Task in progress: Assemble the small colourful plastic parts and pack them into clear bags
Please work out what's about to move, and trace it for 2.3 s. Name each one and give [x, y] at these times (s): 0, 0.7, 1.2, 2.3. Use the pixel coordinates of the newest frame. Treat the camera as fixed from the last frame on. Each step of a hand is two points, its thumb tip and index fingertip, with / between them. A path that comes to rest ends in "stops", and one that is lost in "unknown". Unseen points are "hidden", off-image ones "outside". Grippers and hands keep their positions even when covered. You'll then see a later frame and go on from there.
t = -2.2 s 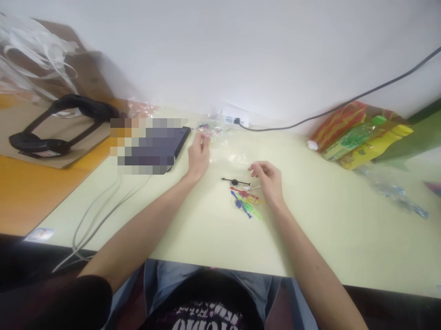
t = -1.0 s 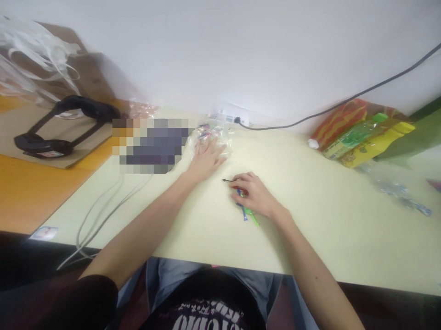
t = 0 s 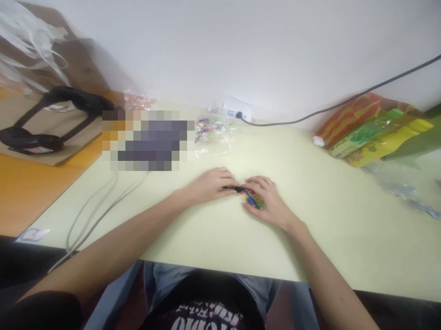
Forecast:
black plastic stick: [238, 188] [237, 195] stops
right hand: [245, 205]/[241, 188] [246, 200]/[242, 193] [249, 195]/[246, 196] [251, 193]/[249, 195]

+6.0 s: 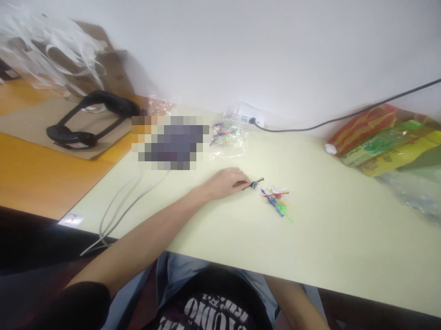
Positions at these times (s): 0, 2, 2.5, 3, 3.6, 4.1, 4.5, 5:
black plastic stick: [254, 183] [253, 183] [254, 183] [257, 181] [251, 175] [249, 162] [248, 166] [269, 164]
black round plastic piece: [254, 185] [254, 186] [255, 186] hidden hidden [251, 167] [250, 170] [237, 179]
left hand: [249, 186]/[249, 187] [250, 186]/[249, 187] [251, 185]/[251, 186] [255, 190]/[260, 185] [250, 175]/[254, 177] [253, 172]/[247, 165] [251, 175]/[250, 170] [238, 183]/[238, 179]

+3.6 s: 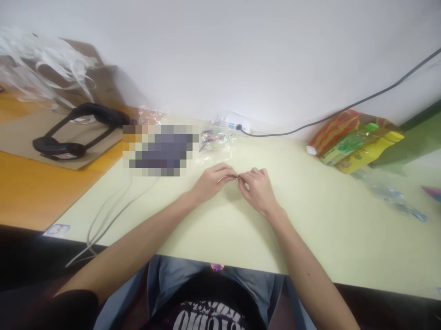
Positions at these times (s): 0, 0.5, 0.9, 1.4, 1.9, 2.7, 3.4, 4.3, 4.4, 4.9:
black plastic stick: [237, 177] [234, 166] [233, 169] [252, 167] [225, 188] [221, 189] stops
black round plastic piece: hidden [234, 169] [234, 172] [222, 181] [220, 188] [215, 187] hidden [220, 187] stops
white plastic stick: [261, 190] [261, 190] [261, 190] [261, 190] [261, 190] [262, 187] [234, 181] stops
white round plastic piece: [261, 190] [261, 190] [261, 190] [261, 190] [261, 190] [261, 187] [236, 179] stops
left hand: [234, 177]/[238, 178] [237, 174]/[231, 168] [235, 177]/[234, 172] [224, 185]/[224, 181] [222, 194]/[224, 188] [224, 193]/[225, 191] [232, 179]/[241, 169] [234, 182]/[235, 176] stops
right hand: [240, 178]/[239, 183] [240, 176]/[237, 171] [240, 178]/[239, 184] [249, 179]/[248, 189] [223, 195]/[227, 198] [261, 185]/[260, 190] [237, 176]/[245, 171] [236, 181]/[242, 185] [238, 181]/[242, 186] [240, 182]/[238, 186]

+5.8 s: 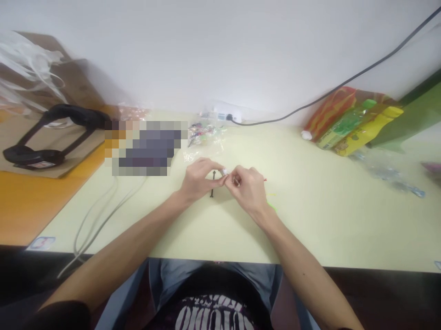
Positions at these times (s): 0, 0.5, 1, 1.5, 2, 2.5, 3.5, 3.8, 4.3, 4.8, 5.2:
white plastic stick: [227, 173] [260, 156] [247, 184] [229, 176] [227, 187] [230, 189] [227, 192] [227, 193] [223, 193] stops
white round plastic piece: [225, 171] [225, 172] [225, 176] [224, 180] [223, 184] stops
left hand: [225, 174]/[223, 171] [227, 177]/[226, 172] [226, 181]/[226, 175] [225, 184]/[226, 180] [225, 189]/[224, 186] [224, 189]/[222, 185] [224, 192]/[223, 186] [224, 193]/[224, 186] [225, 190]/[229, 178] [230, 195]/[231, 186] [229, 196]/[229, 187]
right hand: [231, 176]/[233, 183] [263, 158]/[259, 161] [243, 167]/[241, 167] [231, 175]/[233, 182] [232, 178]/[227, 175] [233, 179]/[228, 172] [236, 183]/[231, 182] [232, 184]/[227, 181] [248, 168]/[243, 164] [242, 192]/[248, 189] [249, 197]/[253, 192]

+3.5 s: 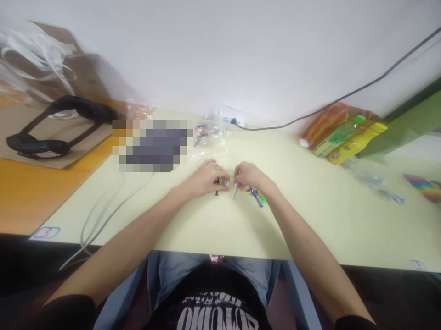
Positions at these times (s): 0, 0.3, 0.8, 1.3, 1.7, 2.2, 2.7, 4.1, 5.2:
blue plastic stick: [256, 195] [256, 195] [256, 195] [257, 193] [256, 192] [258, 185] [263, 182] [241, 180] [239, 168]
blue round plastic piece: [255, 192] [255, 192] [255, 192] [255, 190] [255, 191] [257, 183] [262, 181] [240, 181] [237, 172]
left hand: [230, 190]/[228, 185] [230, 191]/[229, 185] [231, 188]/[235, 177] [235, 193]/[236, 185] [234, 194]/[234, 186] [236, 186]/[239, 179] [235, 185]/[241, 178] [241, 187]/[248, 176] [238, 179]/[239, 172]
right hand: [240, 182]/[236, 182] [237, 184]/[232, 180] [253, 169]/[248, 165] [246, 191]/[251, 189] [252, 196]/[256, 192] [257, 187]/[259, 184] [259, 181]/[265, 180] [246, 178]/[242, 182] [241, 179]/[239, 189]

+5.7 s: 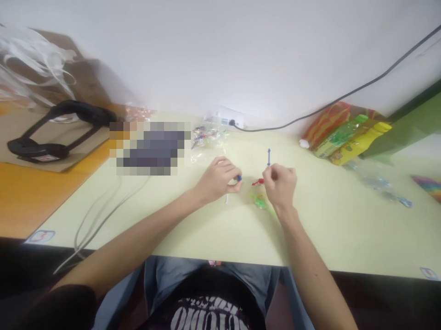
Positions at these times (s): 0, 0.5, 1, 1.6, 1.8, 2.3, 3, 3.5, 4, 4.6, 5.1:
blue plastic stick: [269, 160] [238, 187] [235, 186] [233, 195] stops
blue round plastic piece: [238, 178] [231, 185] [227, 186] stops
red plastic stick: [260, 182] [260, 182] [260, 182] [261, 182] [260, 183] [261, 182] [237, 177] [235, 174] [232, 175] [257, 168] [257, 166]
red round plastic piece: [261, 181] [261, 181] [261, 181] [262, 181] [261, 181] [261, 182] [237, 180] [235, 177] [234, 179] [236, 178] [237, 175]
left hand: [240, 178]/[239, 179] [233, 189]/[234, 187] [228, 189]/[233, 188] [236, 192]/[240, 185] [237, 188]/[242, 184] [237, 185]/[241, 181] [243, 186]/[240, 181] [238, 182]/[235, 181] [237, 183]/[231, 186] [237, 182]/[238, 180] [236, 181]/[238, 176]
right hand: [267, 170]/[267, 182] [241, 192]/[243, 201] [237, 192]/[241, 202] [254, 177]/[257, 183] [263, 177]/[261, 182] [268, 180]/[262, 179] [241, 186]/[243, 193] [241, 183]/[244, 192] [240, 184]/[243, 194] [258, 176]/[262, 188] [260, 175]/[254, 172]

